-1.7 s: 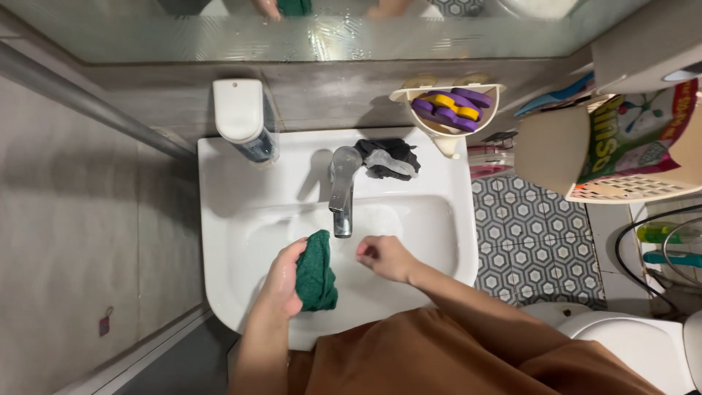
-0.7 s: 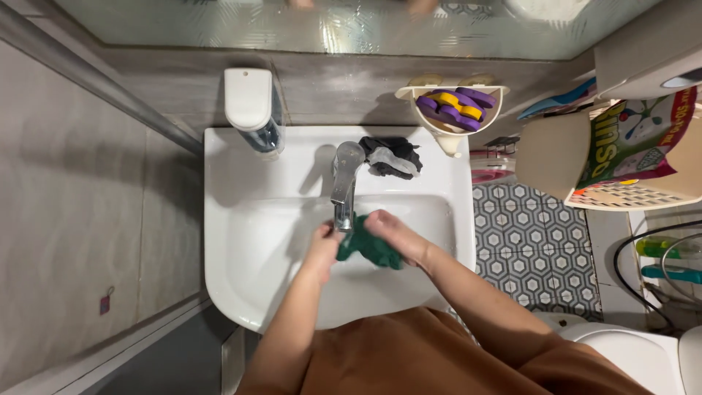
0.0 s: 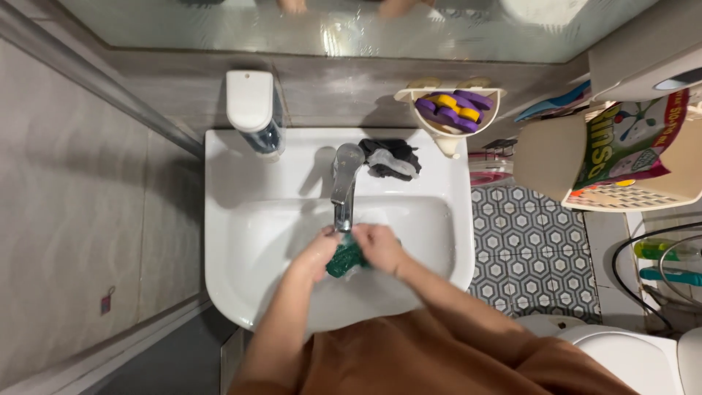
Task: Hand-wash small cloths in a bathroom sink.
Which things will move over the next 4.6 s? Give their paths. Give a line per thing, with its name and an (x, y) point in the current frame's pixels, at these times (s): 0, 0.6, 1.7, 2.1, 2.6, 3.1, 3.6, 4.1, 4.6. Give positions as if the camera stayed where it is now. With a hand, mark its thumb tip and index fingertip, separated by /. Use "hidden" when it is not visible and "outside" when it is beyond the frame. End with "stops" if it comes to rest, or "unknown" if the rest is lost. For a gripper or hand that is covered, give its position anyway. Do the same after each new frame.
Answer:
green cloth: (346, 258) (365, 242) (345, 253) (338, 251) (351, 263) (349, 236) (349, 247) (346, 251) (309, 242)
left hand: (338, 229)/(345, 227) (344, 230)/(352, 232) (340, 218)/(348, 222) (332, 232)/(322, 235) (353, 217)/(338, 214) (339, 214)/(339, 212) (322, 205)/(332, 218) (325, 212)/(337, 226) (295, 200)/(299, 213)
right hand: (355, 230)/(354, 237) (337, 240)/(339, 249) (344, 230)/(345, 223) (341, 238)/(336, 240) (354, 216)/(341, 227) (366, 203)/(350, 209) (351, 227)/(350, 233) (348, 223)/(334, 240) (386, 204)/(376, 216)

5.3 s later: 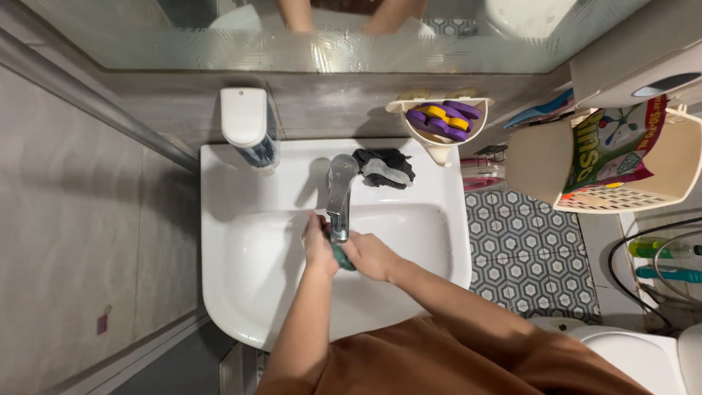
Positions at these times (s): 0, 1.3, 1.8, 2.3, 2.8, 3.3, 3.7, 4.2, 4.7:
green cloth: (341, 256) (343, 260) (339, 266) (303, 268) (314, 234) (350, 205) (365, 205) (360, 205) (358, 218)
small light grey cloth: (385, 171) (381, 232) (372, 239) (358, 248) (339, 261) hidden hidden hidden hidden
chrome faucet lever: (340, 182) (340, 182) (340, 182) (340, 182) (344, 185) (360, 174) stops
left hand: (310, 212)/(323, 219) (319, 229)/(332, 238) (308, 226)/(324, 246) (307, 235)/(319, 254) (312, 188)/(308, 225) (345, 166)/(331, 198) (385, 170)/(386, 191) (381, 172)/(377, 195) (368, 176)/(347, 192)
right hand: (345, 244)/(347, 240) (375, 236)/(379, 213) (324, 238)/(324, 263) (317, 239)/(318, 264) (338, 237)/(330, 223) (405, 180)/(365, 178) (363, 184)/(344, 194) (360, 179)/(339, 196) (379, 196)/(388, 154)

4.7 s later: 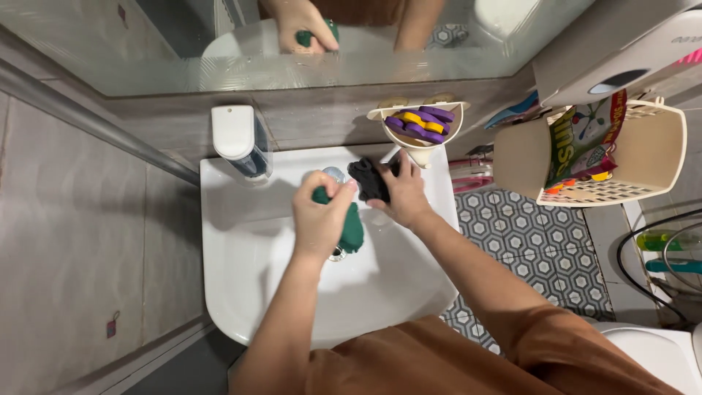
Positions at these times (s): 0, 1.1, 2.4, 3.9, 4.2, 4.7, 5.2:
green cloth: (344, 223) hidden (366, 168) (366, 168) (366, 168) (380, 183) (389, 165)
black cloth: (372, 179) (364, 196) (330, 198) (330, 212) (337, 228) (324, 201) (362, 190)
left hand: (351, 183)/(332, 199) (380, 189)/(378, 178) (332, 170)/(340, 172) (320, 178)/(339, 207) (293, 168)/(311, 194) (313, 159)/(296, 142) (377, 162)/(372, 165)
right hand: (371, 202)/(377, 161) (346, 271)/(336, 245) (361, 190)/(350, 208) (358, 191)/(328, 210) (343, 203)/(344, 202) (381, 183)/(378, 165) (396, 166)/(374, 163)

